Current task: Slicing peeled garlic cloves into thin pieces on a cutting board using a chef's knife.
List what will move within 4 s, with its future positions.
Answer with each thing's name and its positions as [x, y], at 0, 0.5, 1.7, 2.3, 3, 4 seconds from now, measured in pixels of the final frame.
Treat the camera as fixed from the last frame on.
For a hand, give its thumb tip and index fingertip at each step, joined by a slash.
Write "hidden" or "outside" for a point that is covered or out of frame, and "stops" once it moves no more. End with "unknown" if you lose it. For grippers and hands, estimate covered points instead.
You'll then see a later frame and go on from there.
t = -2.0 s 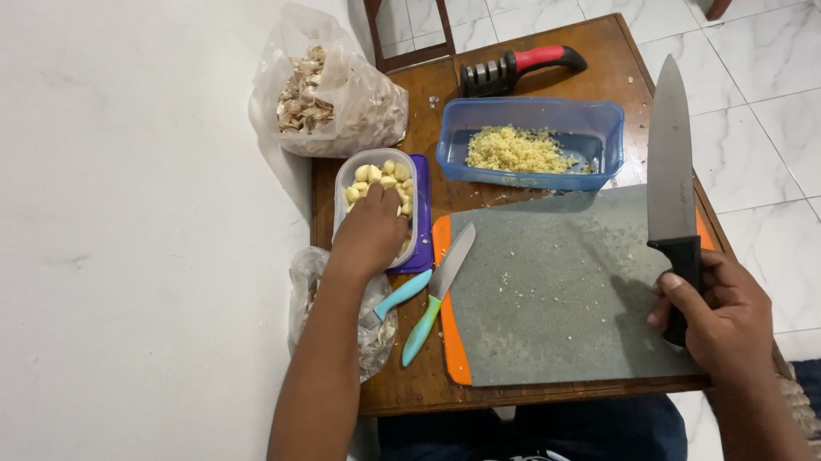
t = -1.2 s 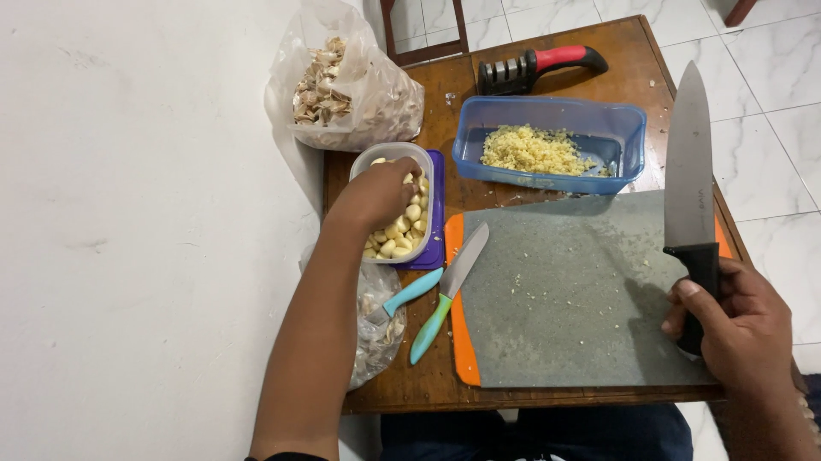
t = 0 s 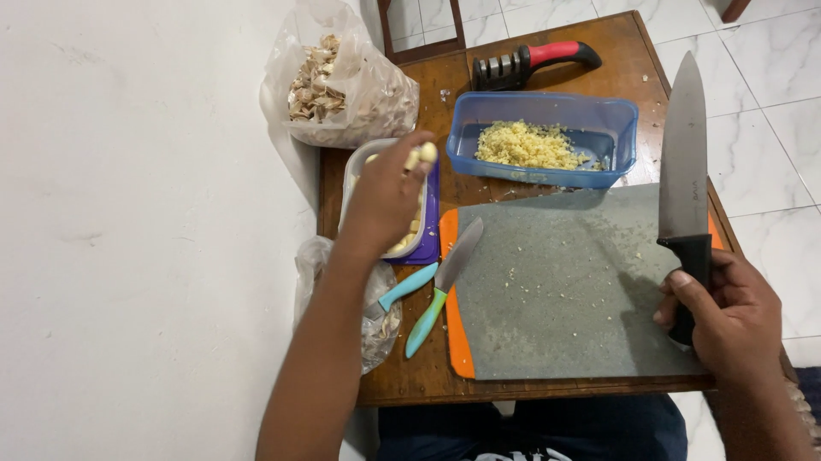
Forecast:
large chef's knife with black handle: [684, 201] [690, 200] [695, 199] [696, 199] [698, 199] [669, 237]
handful of peeled garlic cloves: [419, 156] hidden [587, 270] stops
left hand: [423, 165]/[434, 138] [602, 275]/[597, 258] [395, 220]/[394, 221] [395, 213]/[379, 223] [581, 244]/[567, 243] [525, 309]/[520, 276]
right hand: [676, 274]/[676, 266] [679, 274]/[679, 266] [682, 273]/[683, 274] [683, 273]/[686, 272] [685, 274]/[686, 263] [691, 314]/[682, 278]

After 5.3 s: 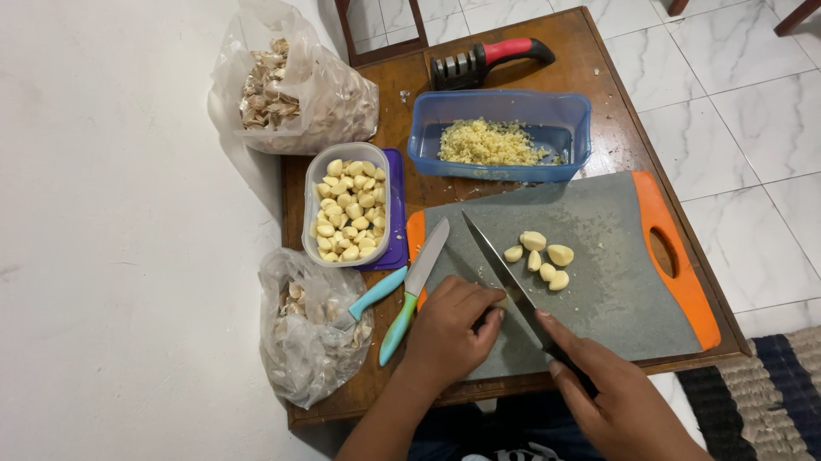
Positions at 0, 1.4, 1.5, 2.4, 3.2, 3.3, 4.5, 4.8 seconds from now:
large chef's knife with black handle: [522, 298] [516, 293] [510, 291] [514, 301] [524, 311] [526, 307] [534, 314] [524, 317]
right hand: [554, 374]/[539, 311] [547, 370]/[532, 309] [541, 360]/[524, 299] [552, 373]/[532, 318] [560, 379]/[538, 321] [560, 374]/[539, 315] [570, 383]/[549, 322] [559, 388]/[540, 325]

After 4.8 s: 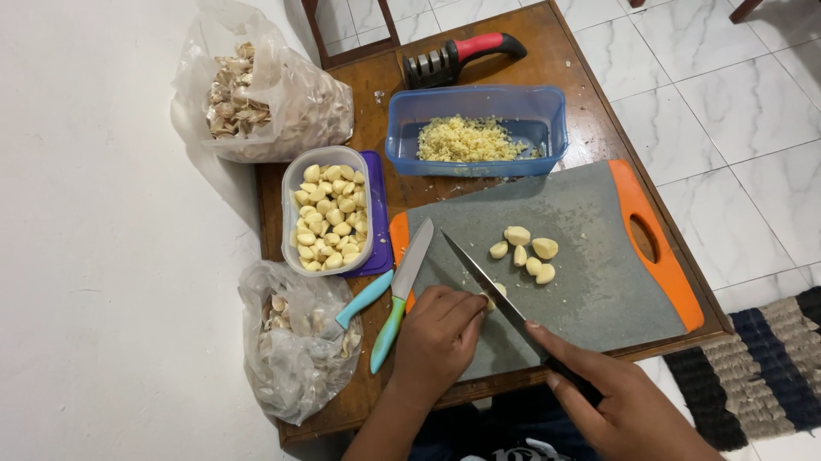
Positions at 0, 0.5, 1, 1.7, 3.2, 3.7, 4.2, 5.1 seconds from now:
large chef's knife with black handle: [513, 314] [507, 308] [502, 303] [494, 303] [540, 301] [522, 310] [512, 302] [497, 297]
right hand: [552, 383]/[530, 320] [551, 380]/[524, 322] [539, 369]/[511, 309] [528, 367]/[502, 306] [576, 367]/[553, 307] [562, 381]/[536, 318] [549, 372]/[523, 310] [530, 365]/[505, 302]

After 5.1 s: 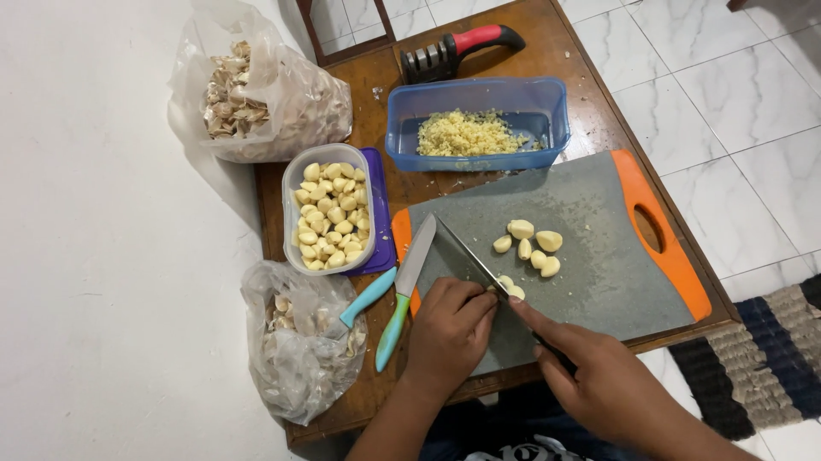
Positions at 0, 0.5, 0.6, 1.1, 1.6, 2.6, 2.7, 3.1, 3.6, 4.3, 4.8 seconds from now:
large chef's knife with black handle: [503, 291] [506, 298] [503, 294] [507, 299] [507, 302] [519, 311] [530, 307] [574, 286] [570, 305] [534, 304] [517, 296]
round peeled garlic clove: [505, 288] [506, 289] [506, 289] [507, 289] [506, 287] [507, 286] [526, 275] stops
small peeled garlic clove: [502, 243] [502, 243] [502, 243] [502, 243] [502, 243] [502, 243] [502, 243] [502, 243] [456, 247] [496, 288] [492, 282]
left hand: [494, 300]/[496, 297] [488, 301]/[496, 298] [491, 300]/[496, 297] [489, 300]/[494, 297] [488, 301]/[494, 299] [488, 299]/[492, 301] [489, 296]/[496, 287] [491, 253]/[485, 239] [457, 255]/[451, 242] [482, 294]/[494, 283] [487, 295]/[495, 287]
right hand: [538, 358]/[511, 296] [543, 364]/[514, 302] [540, 360]/[511, 296] [544, 366]/[518, 310] [547, 370]/[517, 309] [564, 374]/[532, 320] [573, 368]/[541, 311] [620, 352]/[594, 289] [617, 362]/[582, 298] [572, 365]/[545, 308] [559, 366]/[531, 306]

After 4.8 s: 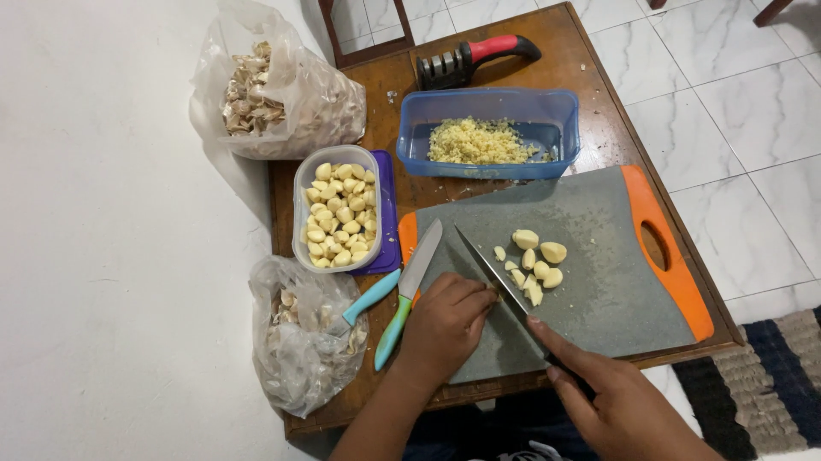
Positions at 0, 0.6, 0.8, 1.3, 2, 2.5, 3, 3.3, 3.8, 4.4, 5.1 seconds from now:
large chef's knife with black handle: [517, 306] [518, 306] [519, 306] [515, 307] [520, 305] [505, 301] [506, 300] [535, 310] [527, 307] [507, 292] [509, 300]
right hand: [554, 377]/[530, 317] [558, 371]/[531, 314] [557, 376]/[530, 318] [553, 374]/[526, 316] [553, 365]/[527, 309] [539, 363]/[513, 308] [542, 363]/[514, 306] [564, 365]/[545, 308] [564, 368]/[540, 311] [541, 351]/[511, 295] [545, 355]/[515, 301]

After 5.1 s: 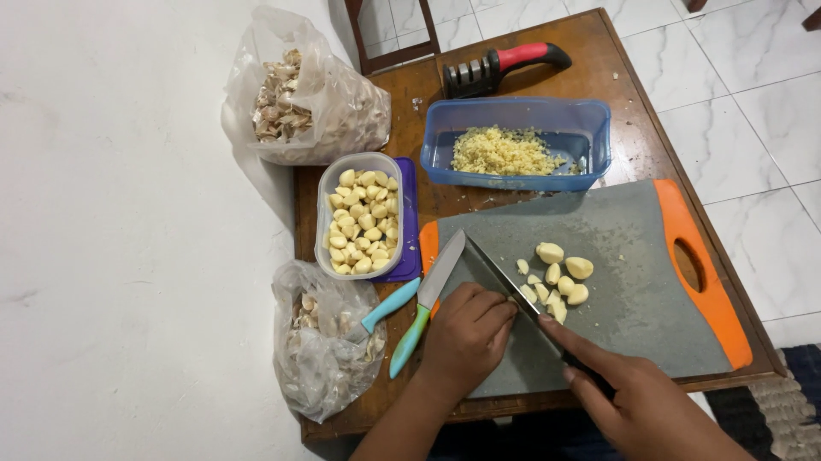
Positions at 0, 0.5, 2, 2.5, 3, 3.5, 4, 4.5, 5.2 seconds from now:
large chef's knife with black handle: [534, 315] [530, 310] [543, 303] [606, 304] [575, 303] [549, 298] [556, 319] [539, 327] [532, 325]
plump peeled garlic clove: [549, 252] [549, 252] [549, 252] [508, 280] [462, 311] [492, 346] [510, 327] [503, 322] [510, 317]
left hand: [510, 309]/[515, 308] [507, 309]/[513, 308] [512, 297]/[515, 295] [533, 265]/[528, 253] [466, 321]/[459, 304] [493, 353]/[492, 337] [511, 313]/[505, 314] [507, 327]/[501, 321] [507, 325]/[508, 318]
right hand: [571, 375]/[540, 316] [565, 374]/[536, 312] [581, 358]/[549, 299] [658, 349]/[632, 316] [635, 339]/[612, 317] [606, 325]/[585, 296] [596, 371]/[571, 308] [574, 383]/[552, 325] [572, 394]/[549, 333]

